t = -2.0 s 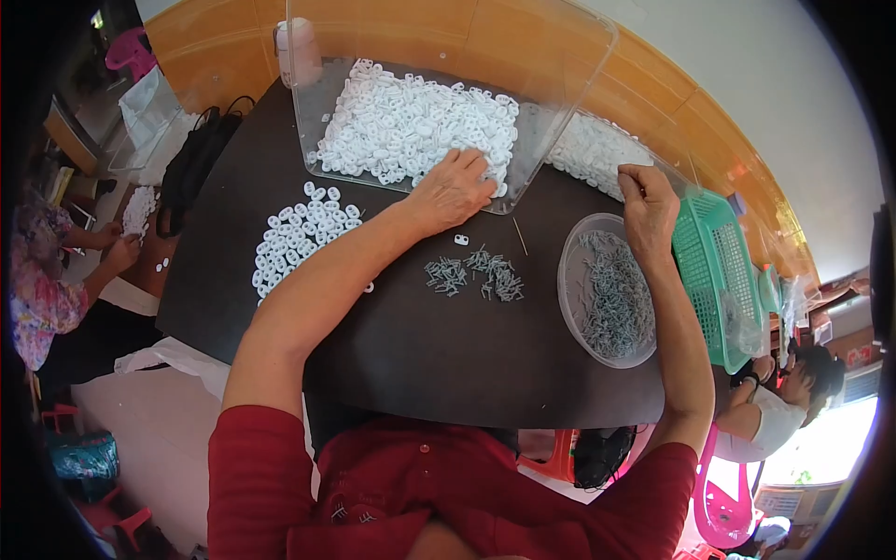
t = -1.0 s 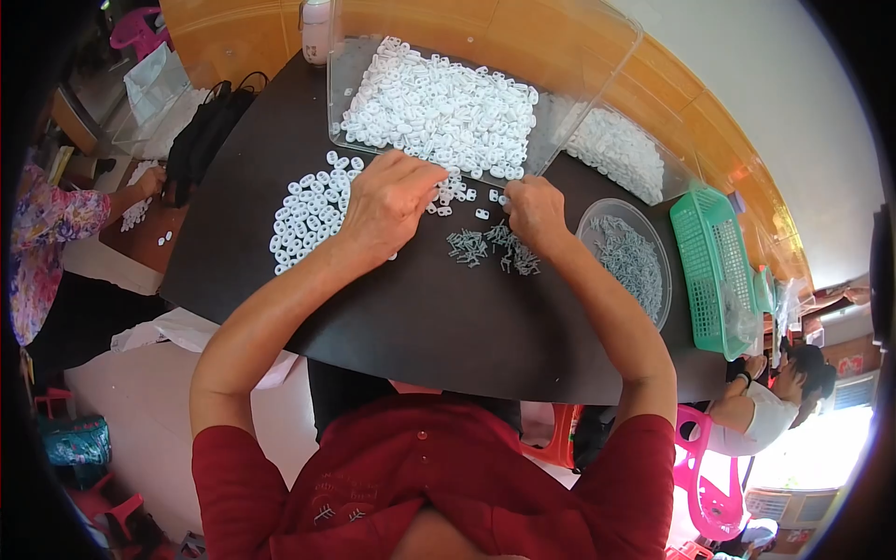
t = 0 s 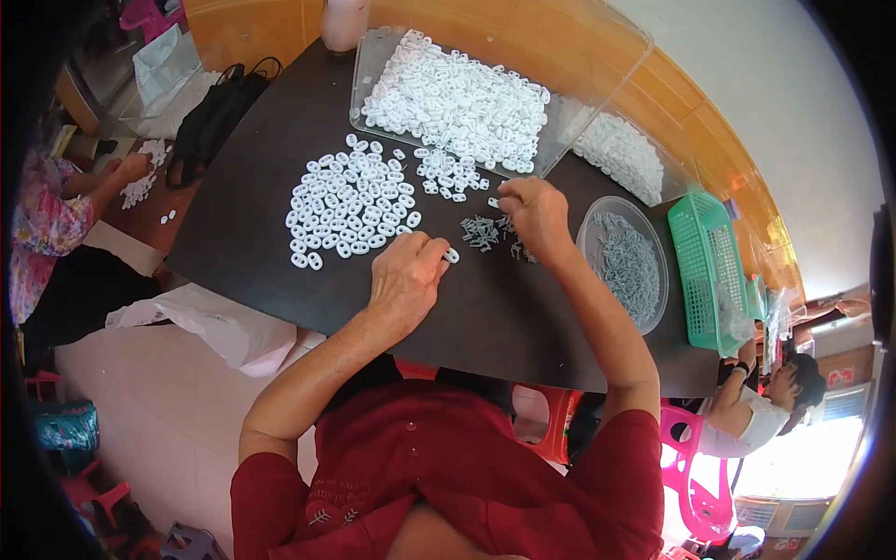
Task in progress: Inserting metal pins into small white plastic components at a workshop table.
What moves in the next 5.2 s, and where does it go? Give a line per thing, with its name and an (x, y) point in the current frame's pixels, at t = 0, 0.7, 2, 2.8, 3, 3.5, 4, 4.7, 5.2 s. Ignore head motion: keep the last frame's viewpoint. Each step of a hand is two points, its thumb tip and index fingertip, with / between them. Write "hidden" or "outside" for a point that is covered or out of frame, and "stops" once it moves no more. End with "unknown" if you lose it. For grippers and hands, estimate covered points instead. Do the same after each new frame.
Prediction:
small white plastic insert: (494, 203) (466, 227) (444, 309) (446, 307) (442, 299) (441, 301) (442, 306) (433, 304) (425, 302)
small grey metal pin: hidden hidden hidden hidden (471, 282) (451, 302) (450, 306) (438, 304) (435, 300)
left hand: (440, 263)/(444, 249) (445, 259)/(441, 250) (440, 309)/(442, 305) (442, 308)/(445, 303) (439, 298)/(442, 296) (442, 302)/(446, 299) (443, 310)/(444, 309) (433, 306)/(437, 301) (423, 304)/(428, 296)
right hand: (505, 202)/(505, 190) (474, 231)/(484, 232) (523, 242)/(524, 239) (505, 243)/(508, 243) (478, 285)/(479, 275) (459, 308)/(459, 296) (457, 311)/(458, 298) (446, 305)/(447, 293) (468, 286)/(466, 275)

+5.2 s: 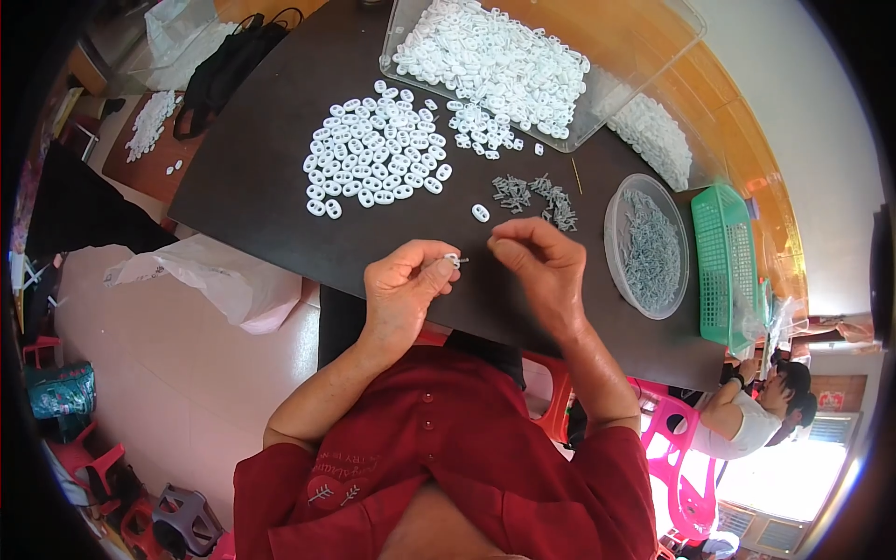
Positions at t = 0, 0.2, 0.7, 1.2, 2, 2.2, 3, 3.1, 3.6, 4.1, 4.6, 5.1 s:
white oval plastic shell: (480, 213) (480, 213) (475, 223) (475, 248) (465, 249) stops
left hand: (451, 262)/(456, 255) (446, 255)/(452, 247) (445, 252)/(451, 248) (454, 253)/(457, 249) (449, 256)/(453, 254) (452, 255)/(455, 252) (458, 263)/(462, 236) (459, 263)/(462, 235) (461, 265)/(463, 237) (454, 257)/(457, 234) (450, 257)/(454, 235) (452, 259)/(460, 240)
right hand: (499, 247)/(497, 236) (506, 219)/(504, 207) (483, 223)/(486, 216) (483, 246)/(476, 235) (473, 251)/(467, 234) (471, 253)/(464, 240) (477, 254)/(470, 245) (478, 254)/(471, 246) (477, 255)/(470, 246) (464, 274)/(469, 239) (465, 268)/(472, 240) (467, 267)/(476, 240)

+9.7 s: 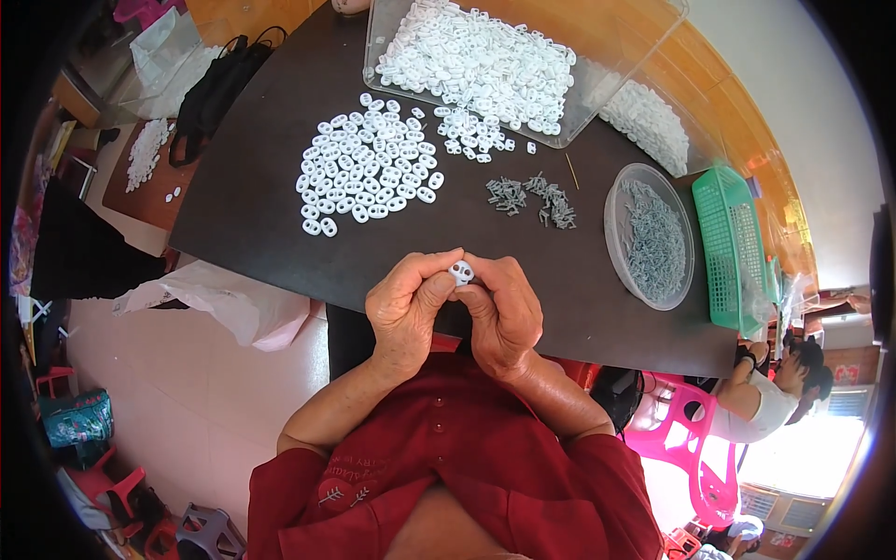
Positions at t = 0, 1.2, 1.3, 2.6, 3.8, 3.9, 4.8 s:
left hand: (455, 276)/(459, 254) (440, 283)/(449, 270) (439, 282)/(448, 270) (467, 181)/(482, 177) (518, 149)/(527, 146) (515, 151)/(520, 145) (450, 262)/(456, 253)
right hand: (461, 280)/(468, 258) (450, 288)/(461, 265) (451, 288)/(461, 265) (689, 106)/(690, 103) (650, 154)/(653, 144) (620, 176)/(623, 166) (545, 222)/(548, 225)

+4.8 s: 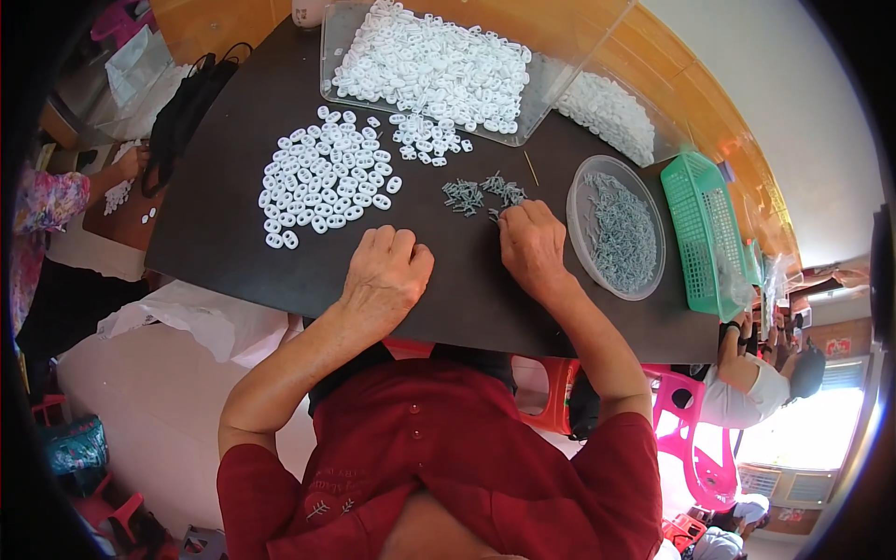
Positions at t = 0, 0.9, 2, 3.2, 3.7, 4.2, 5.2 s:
small white plastic insert: hidden (438, 233) (420, 237) (430, 269) (426, 271) (420, 272) (413, 265)
small grey metal pin: hidden (464, 235) (441, 250) (445, 270) (437, 275) (432, 275) (425, 267)
left hand: (411, 266)/(415, 258) (440, 235)/(440, 236) (408, 234)/(411, 229) (430, 271)/(436, 265) (430, 275)/(431, 274) (425, 274)/(425, 271) (418, 268)/(422, 265)
right hand: (507, 221)/(510, 223) (477, 238)/(481, 235) (455, 256)/(456, 253) (457, 277)/(457, 271) (448, 280)/(448, 275) (439, 279)/(441, 278) (438, 263)/(433, 266)

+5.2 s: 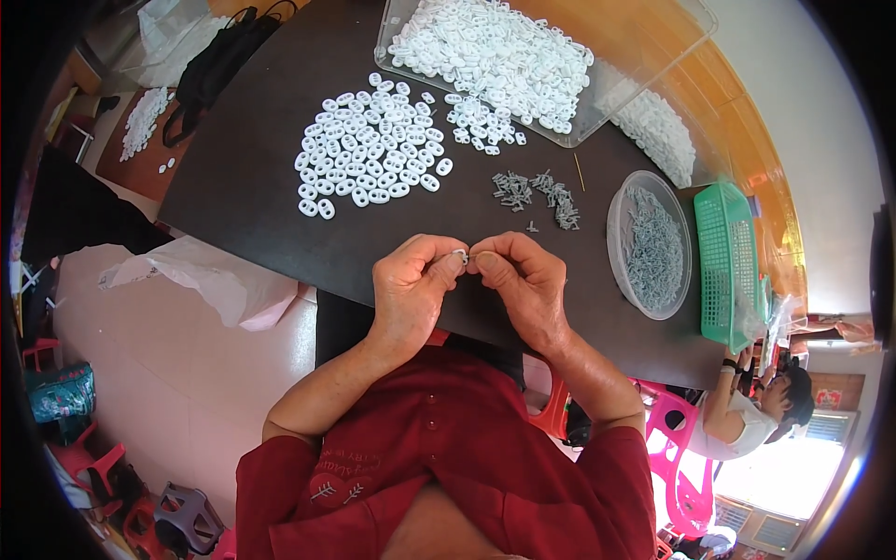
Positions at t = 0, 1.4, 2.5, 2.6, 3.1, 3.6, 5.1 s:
white oval plastic shell: hidden hidden hidden hidden (482, 193) (481, 201) (487, 256)
right hand: (482, 256)/(476, 258) (490, 114)/(488, 103) (493, 117)/(489, 110) (491, 119)/(490, 114) (500, 193)/(496, 185) (496, 206)/(488, 195) (496, 260)/(494, 248)

